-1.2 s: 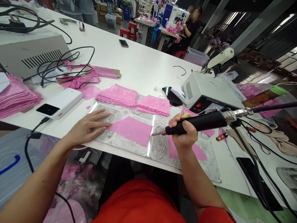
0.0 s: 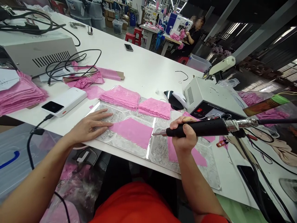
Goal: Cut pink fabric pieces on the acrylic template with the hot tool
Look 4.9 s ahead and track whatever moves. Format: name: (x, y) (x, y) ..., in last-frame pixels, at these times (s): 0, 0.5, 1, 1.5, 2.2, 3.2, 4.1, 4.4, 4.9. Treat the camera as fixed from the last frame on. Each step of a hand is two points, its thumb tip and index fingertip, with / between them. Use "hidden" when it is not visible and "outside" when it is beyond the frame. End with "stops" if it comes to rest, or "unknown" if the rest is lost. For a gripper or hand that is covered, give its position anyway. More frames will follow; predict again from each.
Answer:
black handheld hot tool: (200, 128) (195, 127) (190, 122) (181, 117) (179, 117) (170, 112) (152, 108) (152, 108) (147, 109)
right hand: (183, 126)/(183, 123) (178, 124)/(179, 123) (174, 118)/(175, 116) (167, 114)/(168, 112) (166, 113)/(167, 113) (156, 108)/(157, 109) (139, 105)/(141, 105) (139, 105)/(141, 107) (134, 107)/(137, 106)

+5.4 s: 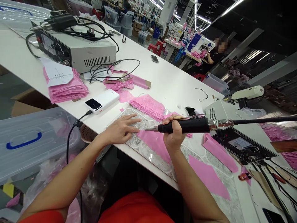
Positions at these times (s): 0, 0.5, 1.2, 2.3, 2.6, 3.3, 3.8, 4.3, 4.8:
black handheld hot tool: (188, 126) (217, 132) (271, 171) (267, 169) (293, 183) (283, 178) outside outside outside
left hand: (129, 131)/(140, 133) (129, 131)/(139, 131) (196, 190)/(201, 184) (193, 191)/(201, 184) (192, 191)/(200, 183) (191, 191)/(200, 184) (190, 189)/(200, 183) stops
right hand: (173, 121)/(174, 121) (199, 125)/(198, 123) (250, 159)/(248, 157) (248, 156)/(245, 156) (268, 166)/(266, 165) (259, 163)/(257, 164) (279, 175)/(278, 176) (270, 172)/(270, 173) (289, 181)/(290, 182)

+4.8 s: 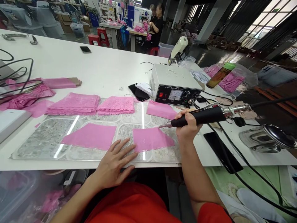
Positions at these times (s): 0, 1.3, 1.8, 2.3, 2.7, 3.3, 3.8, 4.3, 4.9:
black handheld hot tool: (200, 117) (209, 123) (206, 121) (207, 122) (221, 130) (217, 128) (229, 134) (226, 135) (193, 131)
right hand: (186, 113)/(187, 113) (194, 119)/(193, 119) (191, 118)/(191, 118) (192, 118)/(192, 118) (203, 125)/(204, 124) (201, 123)/(201, 124) (210, 130)/(210, 128) (208, 130)/(208, 129) (177, 128)/(177, 125)

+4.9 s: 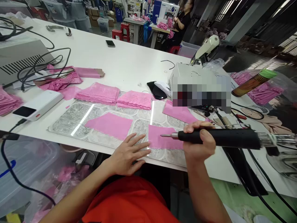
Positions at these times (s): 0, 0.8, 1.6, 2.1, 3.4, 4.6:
black handheld hot tool: (220, 138) (193, 125) (196, 128) (203, 129) (205, 161) (205, 161)
pink layered fabric panel: (165, 138) (165, 138) (165, 138) (165, 138) (138, 126) (116, 126)
left hand: (144, 160)/(151, 152) (143, 160)/(151, 152) (143, 159)/(152, 151) (142, 158)/(151, 152) (122, 109)/(122, 113) (83, 127)/(92, 123)
right hand: (201, 131)/(201, 128) (175, 120)/(177, 119) (179, 126)/(179, 124) (187, 126)/(187, 122) unknown

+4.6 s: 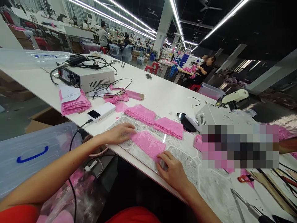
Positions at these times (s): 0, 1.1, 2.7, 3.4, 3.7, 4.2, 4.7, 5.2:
pink layered fabric panel: (148, 144) (141, 111) hidden hidden hidden hidden hidden hidden
pink layered fabric panel: (149, 144) (141, 110) hidden hidden hidden hidden hidden hidden
pink lace piece: hidden (167, 122) (153, 143) (157, 144) stops
pink lace piece: hidden hidden hidden (167, 124) (164, 122) (167, 122) (187, 125) (216, 172)
left hand: (130, 137)/(135, 135) (140, 110)/(139, 112) unknown
right hand: (159, 161)/(156, 159) (166, 119)/(164, 120) (167, 161)/(160, 158) (170, 126)/(165, 125) (163, 122)/(160, 120) (170, 118)/(166, 120) (191, 118)/(189, 118) (217, 184)/(218, 190)

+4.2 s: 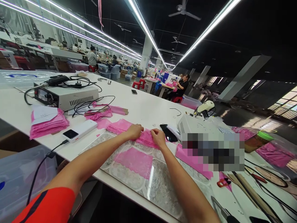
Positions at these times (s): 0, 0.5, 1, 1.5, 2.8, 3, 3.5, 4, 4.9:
pink lace piece: (147, 136) (164, 137) (187, 182) (200, 188) (198, 191) (198, 191) (198, 191) (198, 191) hidden
plain pink fabric piece: hidden hidden hidden hidden (193, 155) (190, 153) (193, 156) (182, 173) (188, 185)
left hand: (144, 134)/(144, 130) (163, 140)/(160, 136) (164, 181)/(165, 184) (168, 180)/(171, 183) unknown
right hand: (152, 131)/(149, 133) (169, 130)/(168, 129) (199, 195)/(201, 202) (202, 195)/(200, 195) (198, 166)/(196, 160) (197, 161)/(195, 159) (196, 160)/(193, 158) (196, 187)/(190, 185) (207, 205)/(202, 196)

